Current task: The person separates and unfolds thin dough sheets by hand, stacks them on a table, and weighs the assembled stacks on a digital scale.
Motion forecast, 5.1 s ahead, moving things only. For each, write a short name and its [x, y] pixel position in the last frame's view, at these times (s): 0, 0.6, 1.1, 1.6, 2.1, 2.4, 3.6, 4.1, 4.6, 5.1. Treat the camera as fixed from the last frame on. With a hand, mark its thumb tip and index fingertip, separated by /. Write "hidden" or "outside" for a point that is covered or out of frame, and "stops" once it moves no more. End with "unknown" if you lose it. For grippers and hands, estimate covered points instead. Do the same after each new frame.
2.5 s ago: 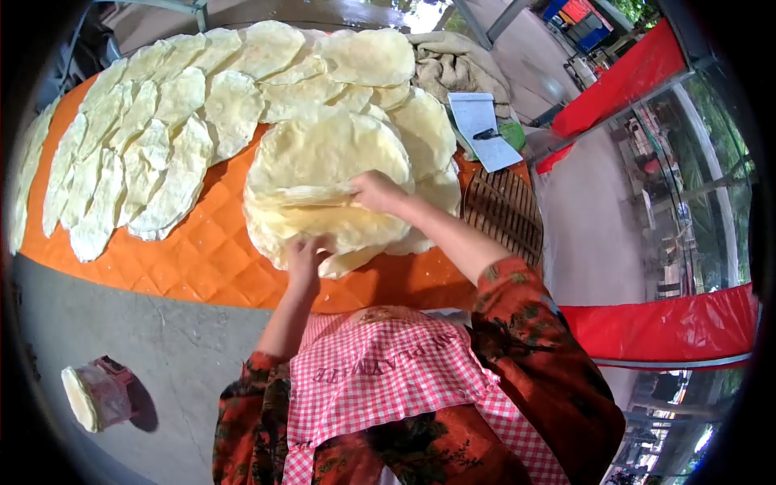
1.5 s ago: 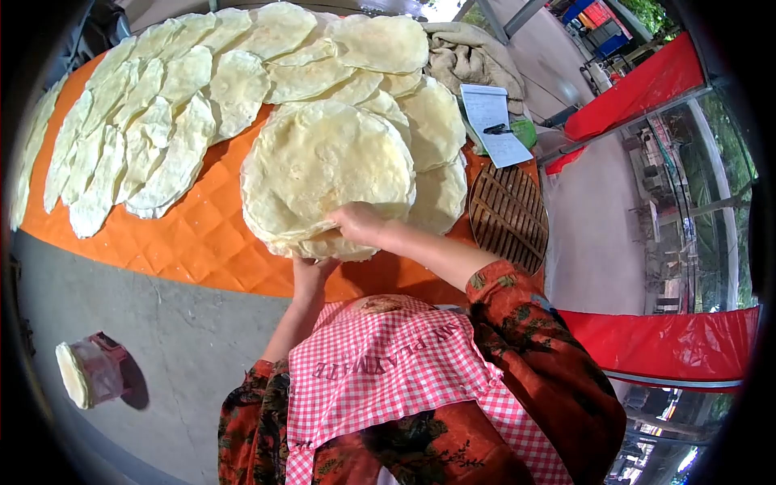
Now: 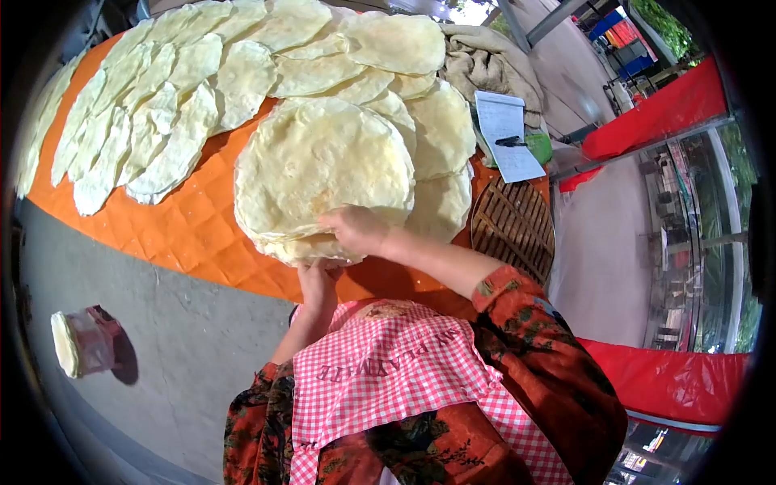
bunch of round pale dough sheets: [324, 176] [318, 173] [344, 5] [305, 172] [283, 146] [309, 198] [323, 187] [308, 198] [303, 201] [303, 194]
left hand: [327, 255]/[317, 239] [322, 250]/[328, 245] [322, 252]/[331, 250] [308, 253]/[320, 248] [242, 231]/[283, 223] [239, 244]/[269, 237] [250, 239]/[253, 218] [240, 236]/[265, 227] [246, 242]/[268, 237] [242, 241]/[265, 236]
right hand: [330, 234]/[319, 225] [336, 244]/[324, 231] outside [325, 240]/[326, 229] [354, 156]/[328, 149] [352, 273]/[343, 261] [400, 178]/[405, 167] [298, 231]/[305, 210] [278, 244]/[281, 240] [283, 248]/[278, 234]

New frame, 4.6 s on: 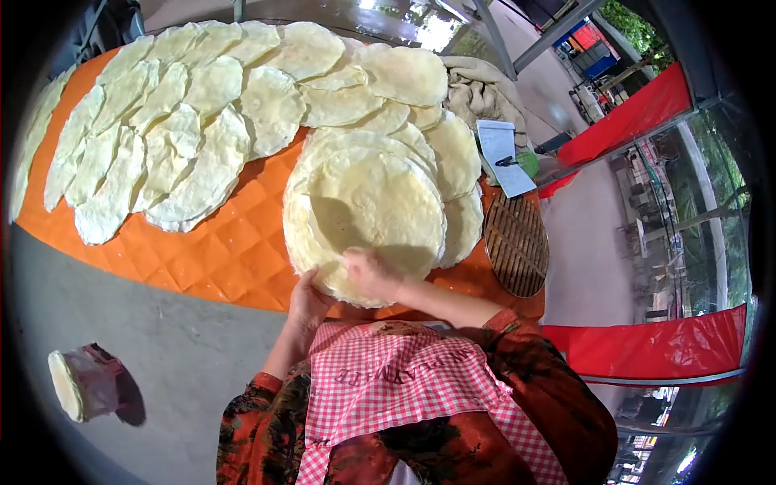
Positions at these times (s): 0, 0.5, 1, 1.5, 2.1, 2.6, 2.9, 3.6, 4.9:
bunch of round pale dough sheets: [366, 224] [359, 219] [344, 212] [343, 213] [340, 203] [352, 155] [364, 203] [420, 210] [547, 419]
left hand: [310, 266]/[328, 259] [304, 265]/[323, 259] [315, 262]/[324, 256] [309, 259]/[321, 256] [317, 248]/[328, 247] [294, 221]/[308, 211] [299, 236]/[301, 227] [294, 203]/[315, 206] [517, 390]/[516, 385]
right hand: [349, 265]/[347, 261] [351, 268]/[344, 255] [331, 276]/[338, 248] [346, 271]/[340, 243] [349, 249]/[337, 224] [450, 139]/[439, 120] [421, 214]/[415, 211] [412, 248]/[409, 234] [511, 440]/[510, 439]

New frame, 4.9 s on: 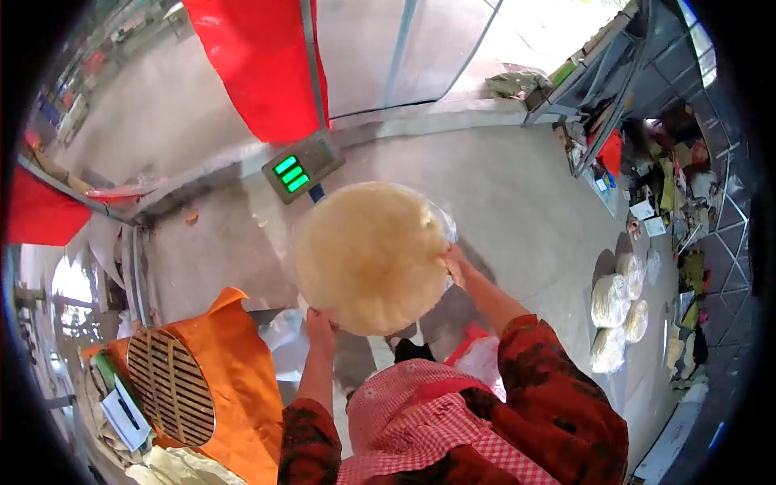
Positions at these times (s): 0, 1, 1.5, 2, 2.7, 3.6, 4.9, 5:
bunch of round pale dough sheets: [370, 258] [336, 251] [338, 263] [308, 387] hidden hidden hidden hidden
left hand: [332, 307]/[324, 301] [329, 303]/[309, 293] [356, 325]/[331, 302] outside outside outside outside outside
right hand: [429, 257]/[428, 246] [408, 295]/[419, 262] [383, 325]/[380, 287] [305, 458]/[285, 447] outside outside outside outside

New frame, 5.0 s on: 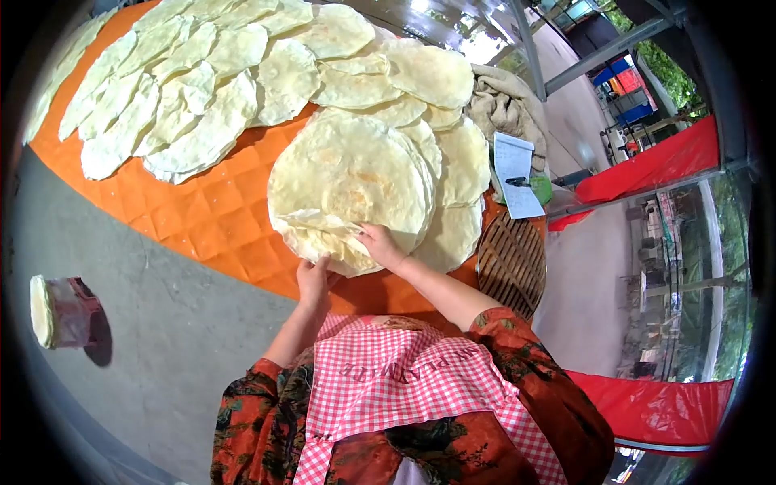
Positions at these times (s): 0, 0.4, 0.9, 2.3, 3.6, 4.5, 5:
bunch of round pale dough sheets: [349, 194] [347, 192] [365, 139] [356, 189] [354, 194] [446, 70] [376, 126]
left hand: [326, 253]/[323, 250] [327, 257]/[325, 251] [323, 259]/[323, 251] [333, 236]/[338, 236] [330, 250]/[316, 232] [323, 240]/[323, 239] [319, 245]/[320, 243]
right hand: [355, 234]/[350, 227] [353, 238]/[348, 232] [379, 201]/[361, 193] [355, 235]/[353, 233] [352, 223]/[351, 219] [491, 29]/[490, 25] [384, 184]/[374, 182]

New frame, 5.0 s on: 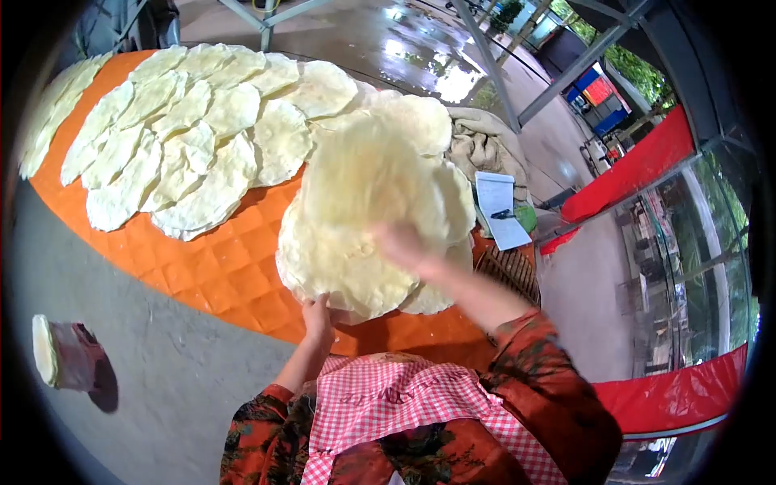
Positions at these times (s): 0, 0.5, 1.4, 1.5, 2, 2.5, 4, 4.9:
bunch of round pale dough sheets: [367, 182] [353, 243] [351, 246] [351, 245] [348, 227] [352, 240] [349, 254] [358, 252]
left hand: [326, 295]/[327, 293] [325, 295]/[330, 288] [308, 302]/[307, 307] [310, 299]/[309, 302] [323, 295]/[315, 282] [298, 285]/[310, 278] [320, 309]/[326, 299] [302, 285]/[303, 278]
right hand: [380, 236]/[371, 234] [351, 296]/[342, 287] [344, 293]/[336, 285] [343, 295]/[336, 286] [379, 212]/[372, 212] [361, 257]/[352, 252] [352, 325]/[343, 302] [422, 225]/[414, 224]

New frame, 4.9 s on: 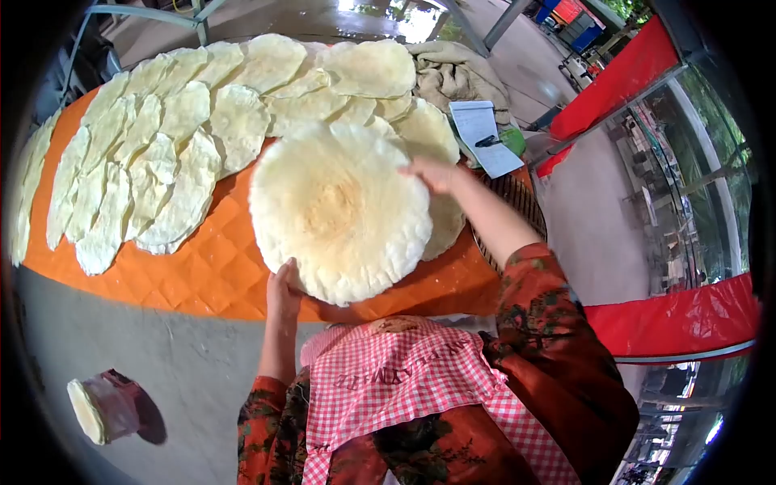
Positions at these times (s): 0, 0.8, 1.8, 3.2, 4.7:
bunch of round pale dough sheets: [339, 212] [353, 233] [551, 398] [546, 390] hidden
thick stack of wrinkled dough sheets: hidden [295, 176] [295, 176] [295, 176] [286, 221]
thin round dough sheet: hidden hidden hidden [390, 207] [311, 197]
left hand: [289, 262]/[290, 253] [298, 268]/[298, 251] [555, 380]/[557, 365] [444, 349]/[440, 346] [234, 252]/[263, 239]
right hand: [396, 169]/[389, 169] [418, 216]/[407, 216] [556, 434]/[563, 427] [541, 358]/[545, 351] [367, 269]/[366, 272]

